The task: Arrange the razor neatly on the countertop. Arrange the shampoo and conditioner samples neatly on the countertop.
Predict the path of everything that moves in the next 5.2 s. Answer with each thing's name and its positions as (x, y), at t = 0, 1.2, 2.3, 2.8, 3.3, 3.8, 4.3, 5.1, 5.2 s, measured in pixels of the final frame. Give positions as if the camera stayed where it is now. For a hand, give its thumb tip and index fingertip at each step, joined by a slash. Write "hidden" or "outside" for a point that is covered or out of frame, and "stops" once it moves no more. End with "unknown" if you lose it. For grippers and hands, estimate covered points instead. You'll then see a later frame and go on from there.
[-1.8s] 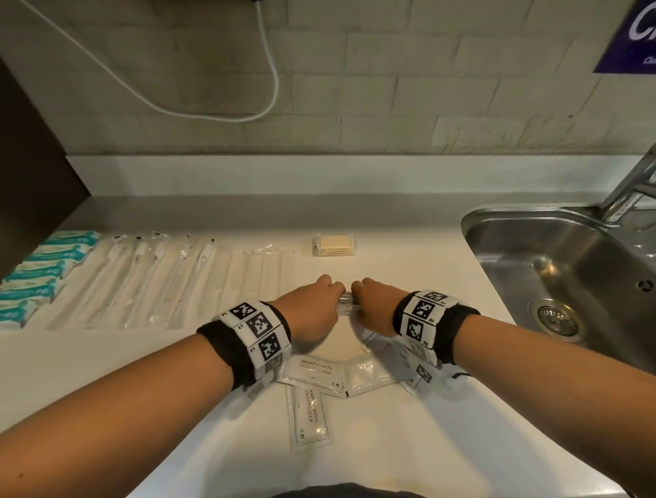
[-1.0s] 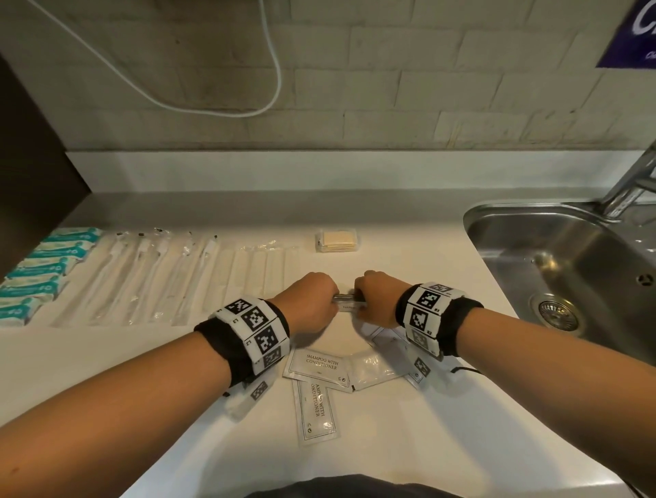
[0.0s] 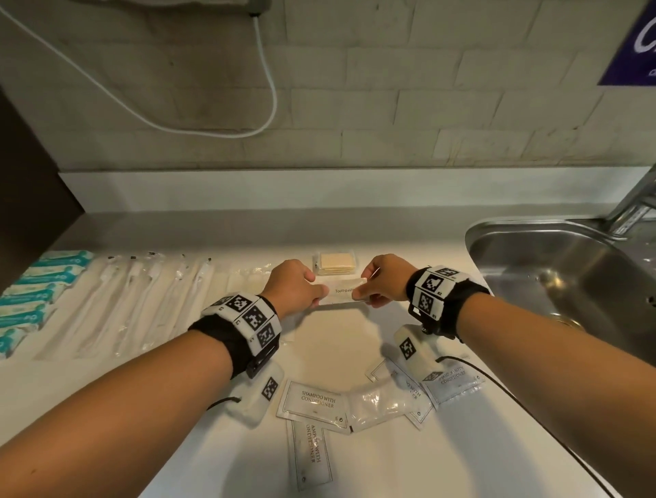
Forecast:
white shampoo and conditioner sachet: (314, 406) (314, 406) (314, 406) (327, 405) (304, 379) (332, 348) (299, 332) (333, 346) (338, 344)
white shampoo and conditioner sachet: (379, 404) (379, 404) (379, 404) (379, 404) (364, 353) (361, 356) hidden hidden hidden
white shampoo and conditioner sachet: (311, 455) (311, 455) (311, 455) (311, 455) (311, 455) (311, 455) (311, 452) (401, 396) (404, 399)
left hand: (327, 289)/(315, 279) (328, 286)/(315, 285) (340, 310)/(332, 297) (309, 411)/(311, 386) (292, 381)/(297, 353) (304, 334)/(330, 325) (282, 326)/(296, 303) (311, 339)/(325, 314) (318, 340)/(332, 313)
right hand: (353, 297)/(362, 284) (351, 286)/(360, 287) (360, 309)/(370, 308) (385, 432)/(361, 382) (369, 350)/(369, 365) (343, 336)/(341, 335) (308, 410)/(344, 397) (396, 426)/(406, 374) (392, 431)/(407, 383)

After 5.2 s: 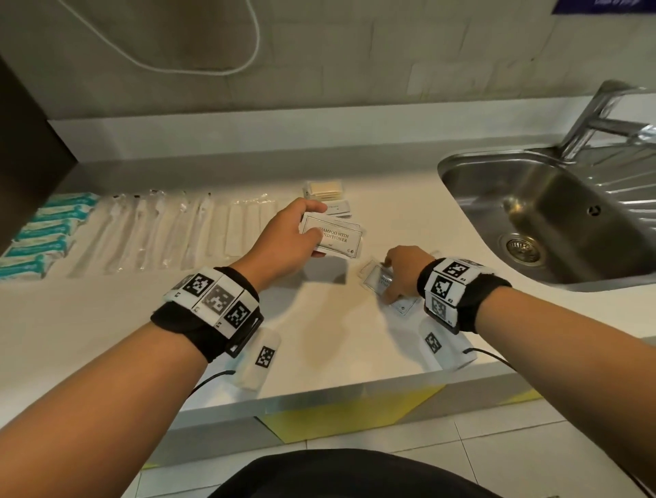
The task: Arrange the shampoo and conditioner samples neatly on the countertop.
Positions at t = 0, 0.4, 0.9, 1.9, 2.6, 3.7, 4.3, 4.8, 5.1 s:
white shampoo and conditioner sachet: (332, 235) (345, 219) (388, 214) (355, 230) (344, 270) (346, 279) (341, 278) (341, 281) (344, 249)
white shampoo and conditioner sachet: (387, 283) (394, 287) (439, 284) (373, 297) hidden hidden hidden hidden hidden
white shampoo and conditioner sachet: (398, 299) (403, 287) (408, 273) (354, 306) hidden hidden hidden hidden hidden
left hand: (316, 230)/(326, 210) (329, 215)/(339, 194) (372, 207)/(381, 187) (340, 225)/(348, 195) (346, 270)/(346, 257) (340, 284)/(335, 266) (326, 283)/(325, 266) (325, 282)/(325, 271) (331, 249)/(325, 241)
right hand: (379, 301)/(390, 272) (404, 297)/(397, 274) (448, 299)/(429, 257) (391, 301)/(381, 287) (349, 289)/(353, 242) (358, 283)/(357, 273) (360, 283)/(355, 272) (358, 283)/(353, 270) (362, 259)/(358, 237)

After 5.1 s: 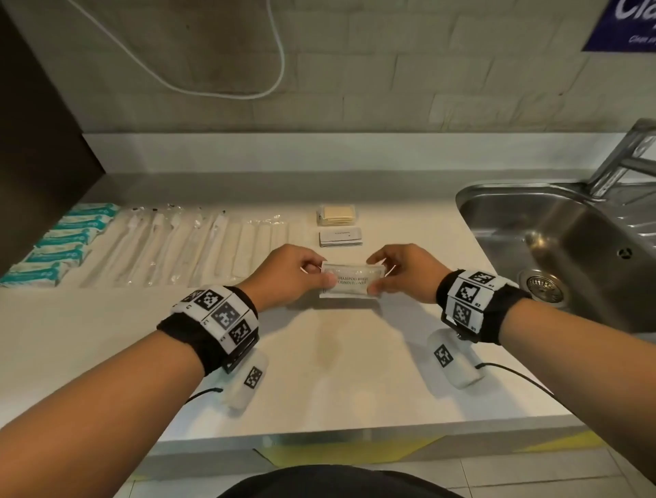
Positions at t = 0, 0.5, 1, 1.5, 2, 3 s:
white shampoo and conditioner sachet: (352, 280) (349, 259) stops
left hand: (338, 280)/(332, 271) (339, 256)/(317, 245) (338, 256)/(324, 247) (341, 280)/(332, 244) (335, 278)/(335, 257) (331, 276)/(330, 236)
right hand: (370, 292)/(367, 268) (366, 263)/(373, 251) (362, 263)/(371, 262) (359, 282)/(359, 247) (355, 281)/(358, 254) (365, 274)/(367, 240)

